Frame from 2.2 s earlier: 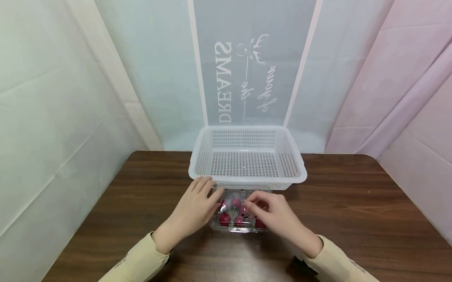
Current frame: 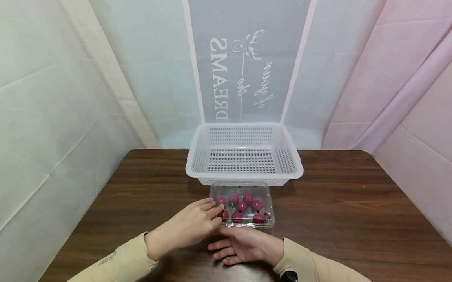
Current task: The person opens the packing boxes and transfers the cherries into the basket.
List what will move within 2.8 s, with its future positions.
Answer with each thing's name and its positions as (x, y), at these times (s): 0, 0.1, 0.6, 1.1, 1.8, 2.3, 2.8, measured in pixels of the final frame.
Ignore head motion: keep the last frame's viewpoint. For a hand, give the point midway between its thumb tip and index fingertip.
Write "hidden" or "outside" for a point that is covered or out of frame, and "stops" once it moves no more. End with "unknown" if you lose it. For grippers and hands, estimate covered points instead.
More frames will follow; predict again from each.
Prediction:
left hand: (219, 227) (219, 227) (220, 223) (221, 222) (221, 222) (224, 220) (257, 230)
right hand: (216, 234) (217, 234) (220, 233) (220, 232) (220, 231) (219, 244) (248, 252)

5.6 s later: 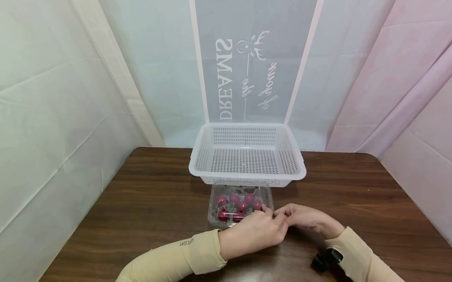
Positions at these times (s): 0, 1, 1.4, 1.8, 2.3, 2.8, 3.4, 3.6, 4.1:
clear plastic clamshell box: (241, 206) (242, 206) (242, 206) (245, 207) (249, 208) (250, 210) (254, 211) (254, 212) (256, 218)
red cherry: (223, 215) (223, 215) (223, 215) hidden hidden hidden hidden hidden (247, 238)
left hand: (284, 221) (282, 223) (277, 221) (267, 220) (258, 221) (264, 219) (270, 214) (269, 213) (263, 204)

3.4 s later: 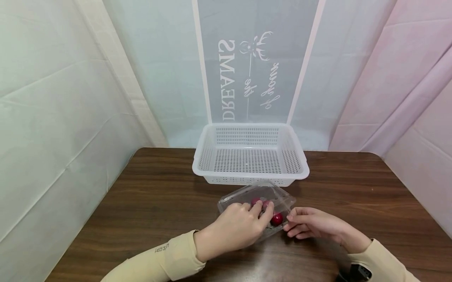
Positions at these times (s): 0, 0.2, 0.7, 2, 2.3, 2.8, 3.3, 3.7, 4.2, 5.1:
clear plastic clamshell box: (257, 211) (257, 212) (259, 217) (256, 221) (255, 221) (252, 220) (247, 219) (244, 218) (240, 216) (240, 214)
red cherry: hidden hidden (250, 237) (273, 249) (277, 249) (277, 247) (276, 246) (274, 244) (269, 241) (270, 235)
left hand: (272, 213) (271, 212) (266, 203) (234, 191) (226, 191) (213, 196) (200, 204) (190, 212) (185, 213) (191, 212)
right hand: (295, 223) (296, 221) (297, 217) (298, 208) (298, 206) (295, 203) (291, 201) (287, 198) (284, 198) (285, 195)

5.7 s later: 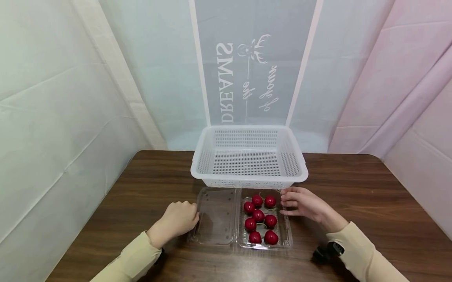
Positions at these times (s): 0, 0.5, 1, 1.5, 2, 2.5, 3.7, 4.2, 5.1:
left hand: (195, 218) (196, 216) (200, 207) (221, 205) (241, 209) stops
right hand: (287, 197) (286, 196) (290, 193) (291, 194) (289, 197) (281, 205) (271, 239) stops

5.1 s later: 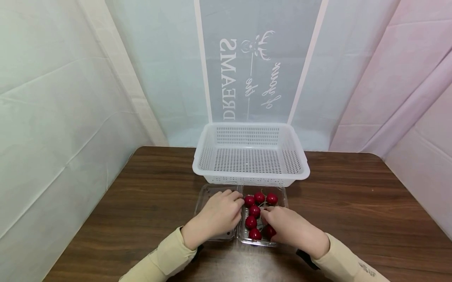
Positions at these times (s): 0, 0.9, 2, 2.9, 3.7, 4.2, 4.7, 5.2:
red cherry: (270, 232) (268, 222) (261, 200) (255, 178) (248, 155) (242, 148) (234, 146) (229, 145)
right hand: (275, 234) (271, 227) (263, 202) (256, 180) (250, 157) (244, 150) (238, 147) (232, 147)

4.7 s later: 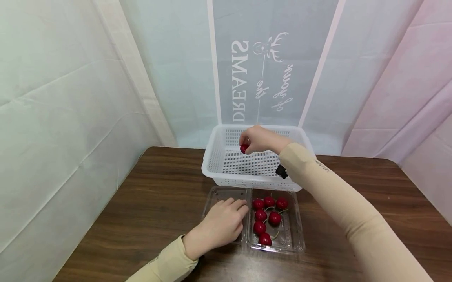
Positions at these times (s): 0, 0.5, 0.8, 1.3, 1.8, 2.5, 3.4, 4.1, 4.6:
red cherry: (244, 148) (238, 148) (235, 147) (232, 152) (231, 157) (229, 161) stops
right hand: (248, 150) (241, 150) (238, 150) (235, 154) (233, 158) (232, 162) (231, 162) (236, 154) (243, 150)

